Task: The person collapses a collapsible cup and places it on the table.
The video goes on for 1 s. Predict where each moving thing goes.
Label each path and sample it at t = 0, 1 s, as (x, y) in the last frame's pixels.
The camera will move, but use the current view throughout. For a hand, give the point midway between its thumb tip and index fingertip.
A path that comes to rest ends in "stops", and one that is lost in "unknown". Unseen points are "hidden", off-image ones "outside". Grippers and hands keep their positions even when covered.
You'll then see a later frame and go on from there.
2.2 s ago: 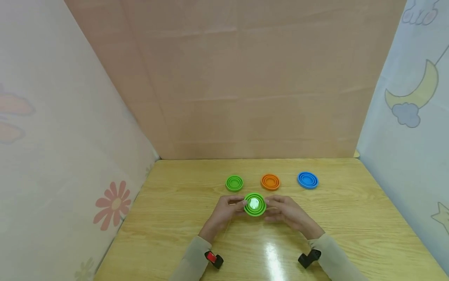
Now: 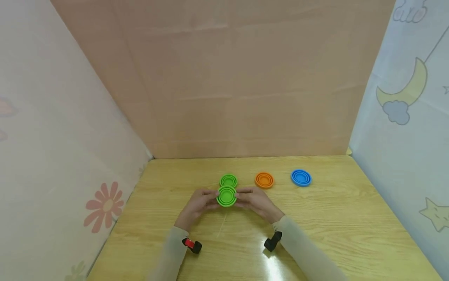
green collapsible cup: (227, 196) (200, 184)
left hand: (223, 197) (197, 183)
right hand: (237, 196) (210, 183)

